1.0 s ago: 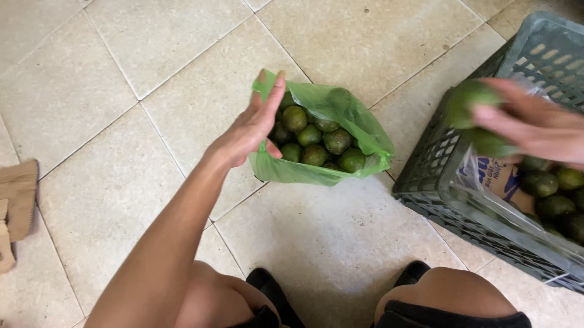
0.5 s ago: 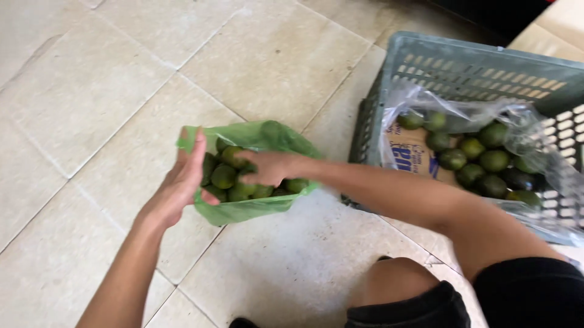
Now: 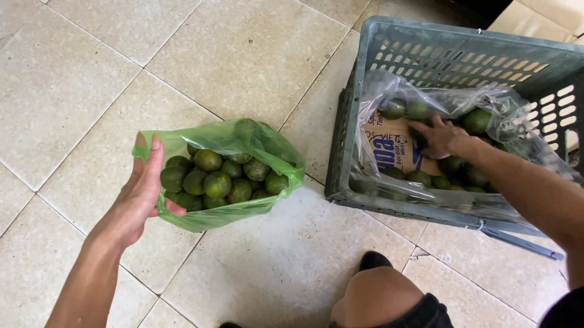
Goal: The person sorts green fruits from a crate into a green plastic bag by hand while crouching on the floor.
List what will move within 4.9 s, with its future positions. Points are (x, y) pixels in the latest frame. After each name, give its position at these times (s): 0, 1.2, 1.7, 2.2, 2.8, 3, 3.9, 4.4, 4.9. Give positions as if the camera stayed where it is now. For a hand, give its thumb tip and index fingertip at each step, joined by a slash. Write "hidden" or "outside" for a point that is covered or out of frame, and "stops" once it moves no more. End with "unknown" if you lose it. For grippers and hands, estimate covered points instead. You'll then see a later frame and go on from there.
green plastic bag: (224, 175) (212, 180) (213, 176) (219, 170) (217, 166) (217, 162) (199, 187) (215, 179) (204, 188)
handful of green citrus fruits: (427, 141) (187, 188) hidden hidden hidden hidden hidden hidden hidden
handful of green citrus fruits: (405, 109) (405, 109) (402, 112) (400, 114) (397, 107) (389, 120) (205, 188) hidden hidden
left hand: (162, 139)/(140, 136) (140, 144)/(135, 135) (134, 139)/(140, 141) (142, 139)/(139, 140) (146, 136)/(136, 131) (148, 134)/(138, 130) (147, 148)/(138, 138) (173, 151)/(143, 144) (114, 157)/(127, 171)
right hand: (418, 153)/(411, 124) (214, 204)/(178, 167) (288, 143)/(281, 138) (383, 129)/(413, 114) (376, 116)/(403, 112) (377, 131)/(391, 130) (224, 205)/(196, 188) (243, 160)/(250, 158) (178, 125)/(189, 128)

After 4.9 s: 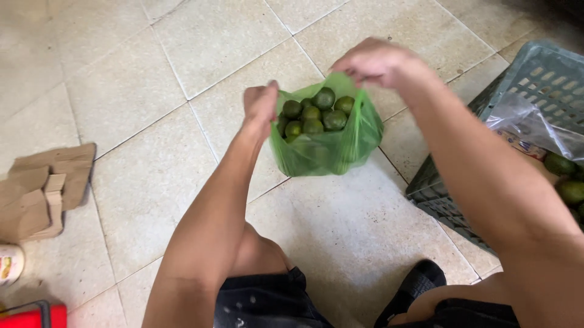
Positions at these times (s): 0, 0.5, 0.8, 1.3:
green plastic bag: (325, 129) (330, 135) (337, 146) (333, 162)
left hand: (277, 84)/(278, 98) (282, 87)/(275, 97) (326, 51)/(317, 70) (331, 63)/(330, 87)
right hand: (336, 73)/(339, 79) (351, 90)/(362, 97) (324, 105)/(331, 111) (309, 109)/(302, 106)

